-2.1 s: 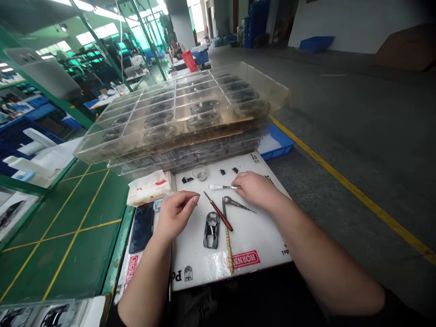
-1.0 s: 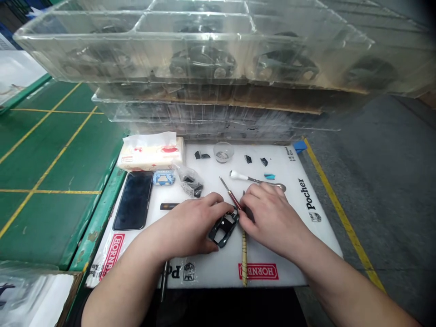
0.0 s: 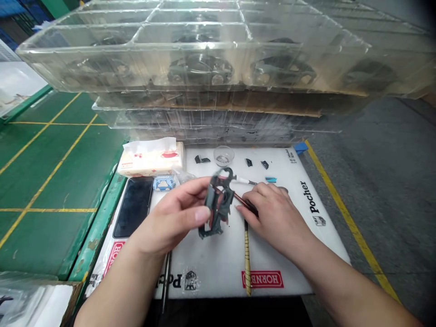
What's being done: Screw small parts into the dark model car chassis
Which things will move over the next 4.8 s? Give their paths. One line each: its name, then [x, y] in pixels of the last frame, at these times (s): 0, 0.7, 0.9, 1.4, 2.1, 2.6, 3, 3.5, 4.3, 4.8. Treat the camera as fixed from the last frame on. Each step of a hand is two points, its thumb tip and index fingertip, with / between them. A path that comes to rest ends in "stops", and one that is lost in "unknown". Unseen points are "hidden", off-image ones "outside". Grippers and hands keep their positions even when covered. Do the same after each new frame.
dark model car chassis: [217, 203] [203, 174] [214, 181] [219, 184] [220, 189] [221, 189] [219, 192] [219, 195] [220, 193] [220, 196]
metal tool with dark red handle: [244, 203] [262, 176] [261, 182] [255, 195] [253, 196] [252, 202] stops
left hand: [218, 214]/[226, 186] [195, 169]/[210, 167] [206, 175]/[222, 172] [211, 182]/[230, 176] [213, 184]/[231, 182] [217, 188]/[224, 173] [214, 184]/[231, 187] [217, 191]/[231, 179] [217, 197]/[228, 175] [216, 192]/[233, 179]
right hand: [239, 205]/[244, 206] [258, 188]/[259, 186] [255, 193]/[256, 188] [254, 198]/[245, 194] [254, 200]/[244, 192] [253, 204]/[240, 195] [253, 207]/[241, 197] [254, 208]/[243, 197] stops

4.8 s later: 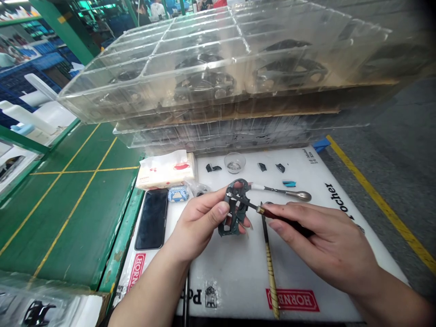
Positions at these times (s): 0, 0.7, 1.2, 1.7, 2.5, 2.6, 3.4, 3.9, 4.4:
left hand: [230, 204]/[246, 188] [233, 206]/[242, 182] [231, 209]/[244, 185] [229, 205]/[249, 195] [232, 212]/[246, 190] [232, 212]/[247, 191] [235, 212]/[246, 186] stops

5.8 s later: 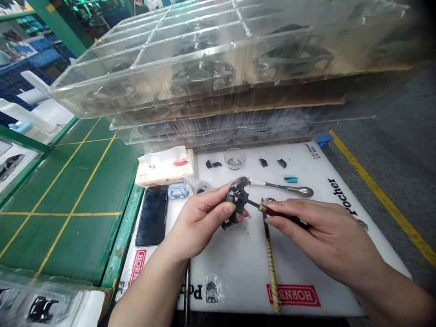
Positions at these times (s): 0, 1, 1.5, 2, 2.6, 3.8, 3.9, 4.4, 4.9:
dark model car chassis: [236, 202] [224, 191] [230, 193] [234, 193] [235, 195] stops
metal tool with dark red handle: [272, 212] [274, 201] [269, 207] [271, 208] stops
left hand: [235, 205]/[247, 185] [226, 197]/[217, 171] [237, 212]/[225, 170] [242, 212]/[228, 178] [242, 217]/[229, 181] [243, 219]/[231, 184] [244, 219]/[231, 183] [245, 217]/[235, 181] [244, 216]/[234, 181]
right hand: [271, 213]/[258, 206] [277, 209]/[263, 194] [271, 212]/[255, 199] [275, 211]/[256, 198] [277, 213]/[258, 200] [271, 213]/[255, 204] [271, 212]/[254, 204] [273, 212]/[252, 199] [270, 211]/[250, 199]

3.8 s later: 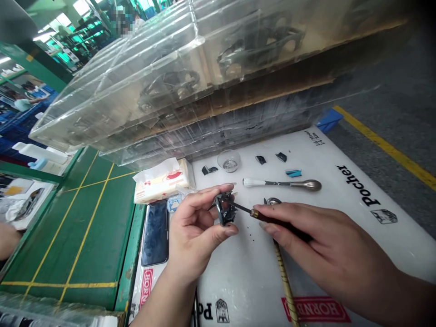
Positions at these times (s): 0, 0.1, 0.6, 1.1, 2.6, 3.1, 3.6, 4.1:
left hand: [237, 231]/[216, 195] [237, 232]/[217, 194] [237, 230]/[220, 191] [236, 228]/[220, 191] [245, 242]/[225, 204] [241, 241]/[220, 200] [245, 241]/[224, 203] [243, 241]/[221, 200]

